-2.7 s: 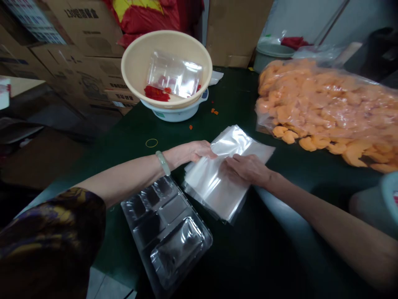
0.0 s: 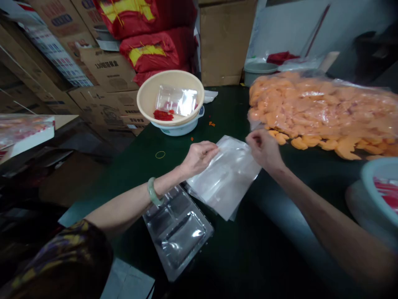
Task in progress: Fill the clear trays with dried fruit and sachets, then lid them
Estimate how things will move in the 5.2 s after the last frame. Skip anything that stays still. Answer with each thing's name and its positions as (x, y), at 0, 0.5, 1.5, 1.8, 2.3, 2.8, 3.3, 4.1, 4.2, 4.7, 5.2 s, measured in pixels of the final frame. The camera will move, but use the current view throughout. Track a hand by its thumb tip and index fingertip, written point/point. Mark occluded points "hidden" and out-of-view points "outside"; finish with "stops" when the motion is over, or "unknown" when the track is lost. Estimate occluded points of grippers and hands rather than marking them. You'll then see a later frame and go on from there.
single clear plastic bag: (227, 170) (249, 104) (232, 129) (227, 140) (226, 146) (227, 156) (235, 156) (237, 179) (237, 181) (220, 173) (218, 182)
left hand: (221, 152)/(222, 155) (205, 129)/(208, 129) (220, 147)/(216, 139) (218, 154)/(216, 153) (222, 142)/(217, 151) (231, 135)/(220, 156) (231, 143)/(219, 152) (224, 150)/(222, 162) (222, 147)/(223, 158) (231, 153)/(216, 160) (222, 152)/(210, 166)
right hand: (250, 139)/(250, 142) (241, 138)/(238, 143) (232, 168)/(229, 168) (233, 172)/(232, 175) (238, 175)/(232, 174) (242, 165)/(250, 169) (242, 160)/(245, 159) (241, 163)/(238, 160) (241, 160)/(239, 162) (222, 172)/(233, 172) (233, 167)/(233, 181)

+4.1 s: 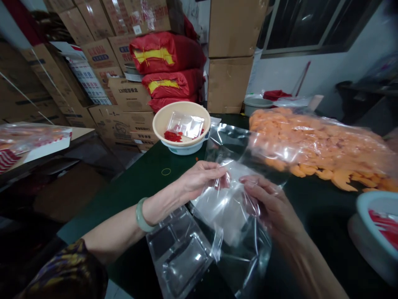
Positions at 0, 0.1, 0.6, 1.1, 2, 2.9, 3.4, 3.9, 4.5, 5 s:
stack of clear plastic bags: (225, 204) (225, 204) (225, 204) (225, 204) (225, 204) (225, 198) (224, 194) (227, 160) (230, 158) (230, 158)
single clear plastic bag: (241, 199) (241, 201) (227, 192) (224, 201) (240, 191) hidden hidden hidden hidden hidden
left hand: (230, 172)/(228, 183) (229, 170)/(229, 180) (237, 176)/(224, 181) (229, 174)/(218, 186) (251, 206)/(245, 207) (221, 193)/(217, 176) unknown
right hand: (245, 185)/(241, 182) (244, 182)/(242, 184) (228, 192)/(238, 193) (238, 189)/(237, 202) (260, 173)/(260, 175) (254, 176)/(259, 170) (234, 186)/(237, 188) (235, 151)/(237, 154) (301, 184)/(330, 165) unknown

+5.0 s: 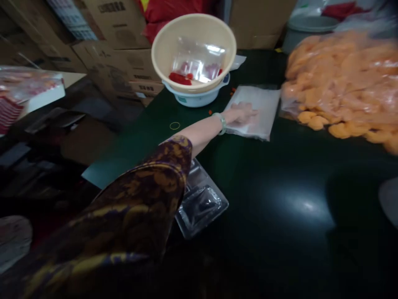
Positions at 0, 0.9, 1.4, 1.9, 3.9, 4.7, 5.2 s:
blue basin of red sachets: (391, 199) (267, 77) (270, 71) stops
stack of clear compartment trays: (198, 198) (198, 198) (198, 198) (194, 189) (175, 182) (168, 187) (134, 204)
yellow rubber band: (175, 125) (175, 125) (175, 125) (175, 125) (175, 125) (175, 125) (181, 118)
left hand: (253, 120)/(254, 113) (259, 126)/(258, 116) (191, 122)/(193, 109) (181, 189)/(179, 189) (187, 65)/(187, 73) (157, 169)/(158, 172) (101, 192)/(111, 200)

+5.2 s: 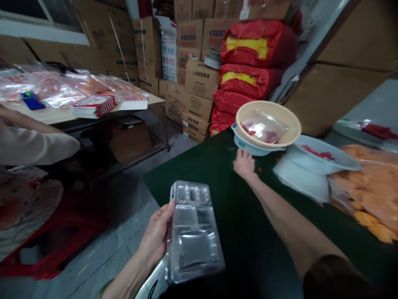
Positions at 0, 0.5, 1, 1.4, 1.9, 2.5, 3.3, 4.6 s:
stack of clear compartment trays: (194, 230) (217, 231) (217, 234) (225, 240) (223, 239) (181, 229) (198, 239) (142, 226)
clear compartment tray: hidden hidden hidden hidden (240, 241) (234, 190) (231, 163) (231, 163)
left hand: (179, 204)/(176, 215) (210, 198)/(204, 214) (205, 198)/(204, 212) (217, 203)/(212, 221) (224, 210)/(223, 214) (171, 209)/(172, 202) (184, 213)/(200, 214) (106, 217)/(150, 194)
right hand: (232, 162)/(232, 153) (207, 215)/(221, 225) (210, 220)/(225, 233) (218, 225)/(235, 240) (233, 230)/(249, 242) unknown

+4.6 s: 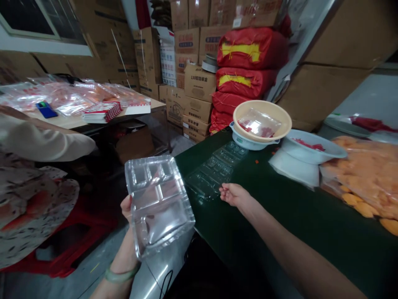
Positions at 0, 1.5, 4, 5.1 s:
stack of clear compartment trays: (159, 203) (210, 208) (184, 211) (247, 220)
clear compartment tray: (205, 182) (199, 169) stops
clear compartment tray: hidden (253, 177) (251, 164) (251, 164)
left hand: (133, 193)/(163, 179) (192, 194)/(205, 189) (165, 198)/(185, 177) (232, 198)/(249, 198)
right hand: (222, 185)/(224, 186) (270, 184)/(271, 185) (241, 199)/(244, 203) (325, 215)/(331, 229)

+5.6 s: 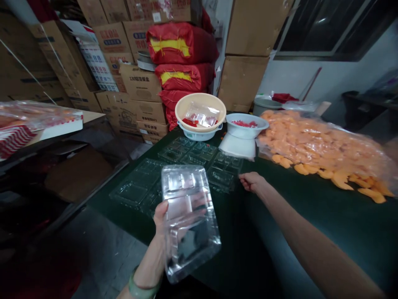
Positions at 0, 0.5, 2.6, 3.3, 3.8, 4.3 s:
stack of clear compartment trays: (190, 220) (208, 232) (260, 273) (251, 243) (205, 214) (256, 240)
clear compartment tray: hidden hidden hidden hidden (254, 187) (276, 195)
left hand: (167, 201)/(185, 195) (200, 219)/(218, 246) unknown
right hand: (240, 172)/(242, 175) (196, 247)/(212, 248) (253, 270)/(266, 287) (256, 242)/(261, 255) (270, 190)/(278, 193) (251, 231)/(259, 230)

